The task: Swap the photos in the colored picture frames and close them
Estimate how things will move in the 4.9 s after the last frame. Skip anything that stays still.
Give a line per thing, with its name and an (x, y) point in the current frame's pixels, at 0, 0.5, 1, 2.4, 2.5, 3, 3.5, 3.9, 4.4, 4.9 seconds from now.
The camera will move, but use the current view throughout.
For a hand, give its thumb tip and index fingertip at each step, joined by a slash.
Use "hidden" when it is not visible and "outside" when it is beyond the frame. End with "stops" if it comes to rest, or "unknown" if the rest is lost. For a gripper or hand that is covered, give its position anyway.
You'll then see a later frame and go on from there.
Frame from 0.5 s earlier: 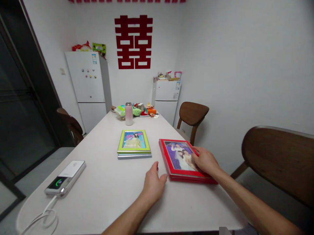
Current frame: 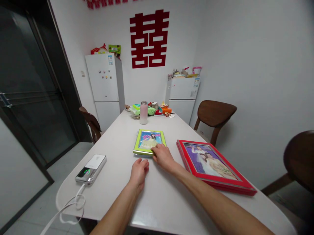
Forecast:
green picture frame: (150, 141) (155, 164) (167, 189) (159, 191) (159, 190) (159, 189) (162, 190) (164, 188) stops
brown backing board of the green frame: hidden hidden (166, 188) (157, 190) (157, 191) (157, 190) (159, 189) (162, 187) stops
photo of a woman in a yellow dress with cream backing paper: (150, 140) (155, 163) hidden hidden hidden hidden hidden hidden hidden hidden
left hand: (144, 156)/(145, 155) (143, 167)/(141, 161) (174, 232)/(185, 213) (147, 207)/(148, 186) (140, 199)/(138, 179) (141, 200)/(139, 180) (144, 201)/(140, 179) (146, 199)/(142, 177) stops
right hand: (153, 155)/(151, 152) (161, 164)/(160, 151) (189, 170)/(184, 157) (163, 181)/(159, 178) (152, 184)/(148, 183) (141, 181)/(143, 182) (151, 167)/(151, 171) (155, 162)/(151, 162) (167, 211)/(162, 213) (169, 196)/(163, 182)

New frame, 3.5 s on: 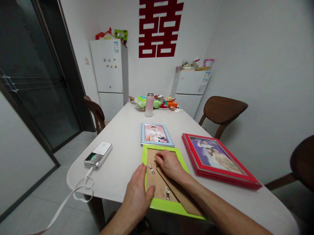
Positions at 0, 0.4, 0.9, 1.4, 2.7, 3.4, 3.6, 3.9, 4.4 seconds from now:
green picture frame: (167, 178) (170, 176) (169, 175) (170, 176) (172, 177) (174, 178) (174, 178) (171, 179) (170, 180)
brown backing board of the green frame: (165, 176) (168, 174) (168, 174) (168, 173) (130, 169) (125, 170) stops
photo of a woman in a yellow dress with cream backing paper: hidden hidden hidden hidden (170, 175) (171, 170) (168, 168) (140, 165) (141, 170)
left hand: (150, 185)/(146, 166) (152, 184)/(149, 165) (151, 183)/(149, 165) (152, 182)/(148, 164) (116, 166)/(112, 155) (185, 205)/(179, 174) (182, 195)/(190, 177) (133, 174)/(128, 155) (123, 182)/(122, 167)
right hand: (157, 156)/(156, 160) (161, 152)/(157, 152) (173, 196)/(168, 197) (175, 183)/(169, 170) (193, 179)/(189, 167) (192, 173)/(193, 156) (190, 171)/(191, 156) (190, 176)/(189, 162) (188, 178)/(186, 169)

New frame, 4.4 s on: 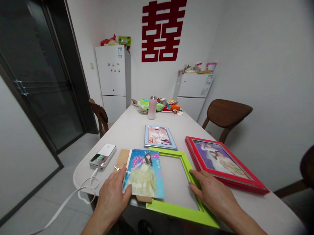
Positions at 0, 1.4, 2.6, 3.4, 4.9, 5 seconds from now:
brown backing board of the green frame: (123, 163) (123, 163) (131, 171) (136, 160) (175, 177) (175, 177)
photo of a woman in a yellow dress with cream backing paper: (145, 172) (169, 165) (171, 178) (175, 175) hidden hidden
left hand: (128, 183)/(127, 168) (158, 171)/(155, 158) (132, 201)/(133, 176) (127, 186)/(128, 165) (178, 223)/(170, 184) (177, 222)/(170, 184)
right hand: (192, 181)/(190, 172) (182, 160)/(180, 154) (169, 167)/(169, 161) (150, 185)/(143, 165) (187, 178)/(187, 179) (187, 179)/(187, 179)

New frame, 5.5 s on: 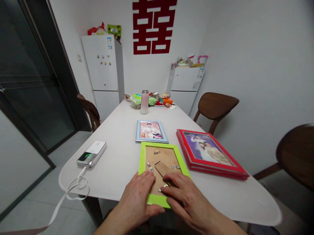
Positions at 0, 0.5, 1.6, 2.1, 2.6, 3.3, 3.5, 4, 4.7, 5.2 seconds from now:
green picture frame: (164, 172) (163, 171) (164, 174) (164, 173) (163, 169) (198, 135) (214, 140) (207, 146) stops
photo of a woman in a yellow dress with cream backing paper: hidden hidden hidden hidden hidden (199, 135) (214, 139) (207, 145) stops
light blue picture frame: (151, 131) (151, 131) (151, 131) (151, 131) (151, 131) (151, 131) (151, 131) (151, 131) (153, 155) (156, 167)
pink portrait photo with cream backing paper: (151, 131) (151, 131) (151, 131) (151, 131) (151, 131) (151, 131) (151, 131) (151, 131) (153, 155) (155, 165)
left hand: (163, 213)/(157, 178) (163, 212)/(155, 177) (163, 213)/(156, 188) (159, 213)/(156, 185) (163, 203)/(168, 188) (198, 155)/(180, 137) (204, 157)/(199, 147) (188, 159)/(182, 149) (170, 216)/(162, 178) (177, 214)/(173, 192)
right hand: (170, 199)/(159, 193) (172, 199)/(159, 195) (157, 152)/(155, 154) (157, 145)/(159, 147) (194, 151)/(188, 151) (213, 149)/(212, 139) (233, 143)/(229, 135) (227, 146)/(221, 140) (176, 162)/(169, 152) (182, 168)/(176, 156)

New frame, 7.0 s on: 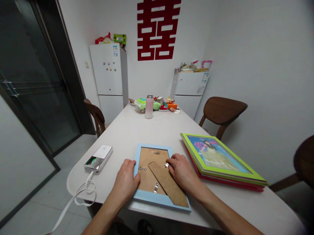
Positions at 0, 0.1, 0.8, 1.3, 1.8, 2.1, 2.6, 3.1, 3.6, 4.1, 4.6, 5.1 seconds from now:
light blue picture frame: (158, 173) (158, 173) (159, 173) (162, 176) (168, 183) (168, 183) (168, 179) (175, 182) (172, 182) (169, 181) stops
brown backing board of the blue frame: (158, 172) (158, 172) (158, 172) (162, 175) (156, 170) (128, 171) (124, 173) (115, 174) stops
pink portrait photo with cream backing paper: hidden hidden hidden hidden hidden (167, 175) (167, 175) (171, 173) (146, 166) (138, 170) (139, 168) (146, 152)
left hand: (136, 172)/(137, 163) (136, 171)/(138, 162) (139, 166)/(138, 162) (142, 173)/(142, 163) (142, 164)/(144, 166) (119, 163)/(118, 168) (112, 169)/(112, 160) (166, 200)/(161, 175) (143, 173)/(140, 156) (122, 180)/(122, 171) (140, 191)/(140, 168) (151, 181)/(155, 157)
right hand: (171, 165)/(166, 164) (169, 167)/(163, 164) (156, 191)/(151, 190) (168, 187)/(164, 175) (165, 181)/(160, 168) (175, 174)/(171, 165) (188, 180)/(183, 168) (194, 177)/(189, 158) (188, 179)/(184, 163) (185, 180)/(182, 171) (152, 170)/(153, 152) (157, 152)/(160, 136)

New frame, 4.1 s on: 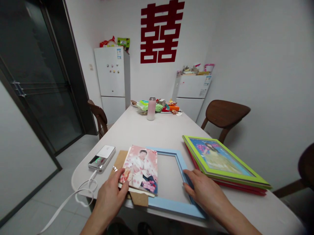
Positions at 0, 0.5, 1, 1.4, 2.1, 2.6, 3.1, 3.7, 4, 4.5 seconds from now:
brown backing board of the blue frame: (121, 166) (121, 166) (121, 166) (121, 166) (121, 166) (121, 166) (121, 166) (128, 172) (127, 169) (164, 170)
pink portrait photo with cream backing paper: (141, 170) (141, 168) (149, 152) (157, 155) (174, 176) (170, 172) (169, 173) (170, 174) (170, 174) hidden
left hand: (125, 179)/(125, 170) (143, 190)/(142, 168) (154, 180)/(157, 157) (145, 160)/(147, 151) (162, 192)/(157, 173) (164, 198)/(162, 179) (161, 189)/(165, 188) (116, 204)/(120, 178) (112, 196)/(120, 174) (158, 195)/(155, 174)
right hand: (187, 181)/(184, 172) (154, 170)/(156, 153) (160, 152)/(163, 137) (170, 156)/(167, 150) (182, 167)/(184, 157) (179, 166)/(174, 159) (174, 180)/(171, 165) (131, 201)/(132, 181) (138, 189)/(133, 168) (183, 190)/(172, 174)

